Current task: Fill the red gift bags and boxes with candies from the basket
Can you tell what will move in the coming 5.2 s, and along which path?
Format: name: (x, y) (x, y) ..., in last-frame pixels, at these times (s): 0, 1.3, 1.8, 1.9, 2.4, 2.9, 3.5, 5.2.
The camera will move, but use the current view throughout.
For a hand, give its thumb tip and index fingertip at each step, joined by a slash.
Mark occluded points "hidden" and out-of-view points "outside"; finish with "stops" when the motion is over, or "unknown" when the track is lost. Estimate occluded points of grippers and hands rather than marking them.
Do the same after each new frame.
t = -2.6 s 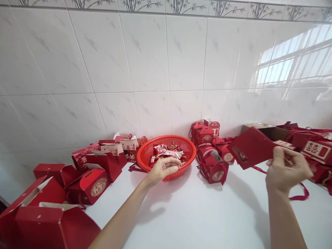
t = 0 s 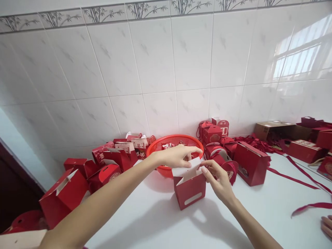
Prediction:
red gift bag with window: (190, 185) (195, 188) (194, 188) (194, 189) (194, 189) (194, 188) (194, 188) (203, 183)
right hand: (202, 167)/(200, 167) (206, 163)/(210, 175) (205, 164)/(211, 177) (205, 164)/(211, 177) (205, 164)/(213, 178) (205, 164)/(213, 178) (205, 164)/(213, 177) (216, 158)/(219, 171)

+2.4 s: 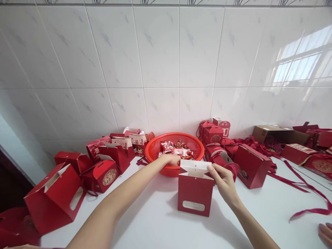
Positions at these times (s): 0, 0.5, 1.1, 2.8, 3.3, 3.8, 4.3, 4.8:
red gift bag with window: (195, 190) (195, 190) (195, 190) (205, 185) (204, 185) (202, 185) stops
handful of wrapped candies: hidden hidden hidden hidden (175, 152) (177, 151) (189, 164) (199, 158)
left hand: (180, 168)/(179, 165) (178, 145)/(179, 141) (175, 145)/(175, 141) unknown
right hand: (208, 165)/(214, 179) (208, 166)/(214, 180) (208, 166)/(214, 179) (219, 160)/(222, 173) (219, 161)/(222, 174) (216, 161)/(219, 175) (215, 161)/(218, 174) (215, 161)/(216, 172)

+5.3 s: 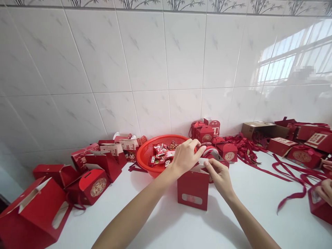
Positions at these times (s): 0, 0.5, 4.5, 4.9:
red gift bag with window: (193, 187) (193, 186) (237, 165) (239, 165)
left hand: (203, 146)/(200, 149) (205, 140)/(204, 145) unknown
right hand: (205, 161)/(207, 172) (205, 161)/(208, 172) (244, 149)/(252, 151) (213, 161)/(213, 161)

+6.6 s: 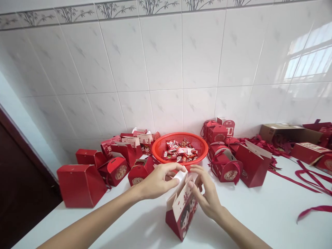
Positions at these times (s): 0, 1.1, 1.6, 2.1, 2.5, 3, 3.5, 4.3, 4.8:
cartoon couple gift bag: (183, 206) (194, 188) (192, 190) (192, 190) (192, 190) (192, 190) (192, 190) (192, 190) (197, 176)
left hand: (182, 180)/(187, 175) (186, 167)/(192, 160) (192, 165)/(198, 162) (186, 166)/(191, 164) (180, 144)/(179, 147) (179, 140)/(178, 144) (180, 146)/(178, 146) (179, 141)/(176, 145) unknown
right hand: (192, 182)/(188, 174) (203, 166)/(208, 179) (201, 168)/(207, 180) (202, 167)/(207, 179) (202, 167)/(208, 179) (202, 167)/(208, 180) (201, 168)/(207, 180) (202, 167)/(209, 180) (207, 162)/(212, 174)

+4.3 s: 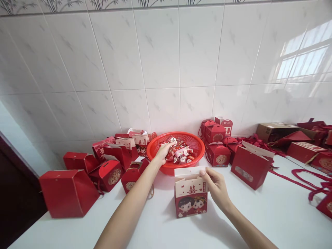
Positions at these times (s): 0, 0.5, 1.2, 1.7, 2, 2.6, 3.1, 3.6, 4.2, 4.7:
cartoon couple gift bag: (191, 194) (196, 179) (197, 196) (198, 198) (196, 197) (196, 198) (194, 199) (194, 198) (194, 198) (195, 193)
handful of wrapped candies: (171, 148) (176, 154) (188, 166) (188, 168) (184, 166) (195, 159) (200, 166) (199, 166) (195, 168) hidden
right hand: (202, 170)/(209, 182) (207, 164)/(212, 176) (206, 164)/(210, 177) (206, 165)/(212, 178) (206, 166)/(210, 178) (205, 166)/(212, 178) (206, 166)/(207, 175) (205, 166)/(206, 174) (206, 166)/(207, 176) (208, 165)/(209, 174)

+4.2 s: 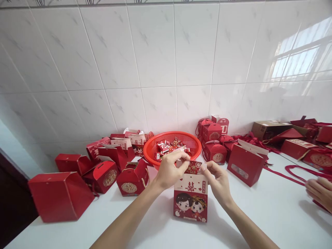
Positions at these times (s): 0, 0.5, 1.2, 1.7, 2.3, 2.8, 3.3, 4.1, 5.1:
cartoon couple gift bag: (190, 197) (191, 192) (193, 183) (193, 184) (193, 184) (192, 186) (193, 186) (192, 187) (191, 188)
handful of wrapped candies: hidden hidden hidden hidden hidden hidden (173, 149) (187, 157) hidden
left hand: (188, 160)/(191, 163) (188, 165)/(191, 167) (169, 158)/(165, 159) unknown
right hand: (202, 165)/(203, 174) (204, 164)/(205, 173) (206, 162)/(208, 170) (205, 163)/(207, 171) (205, 163)/(206, 169) (203, 167)/(197, 174) (198, 173)/(202, 177) (194, 179)/(208, 180) (195, 175)/(205, 179)

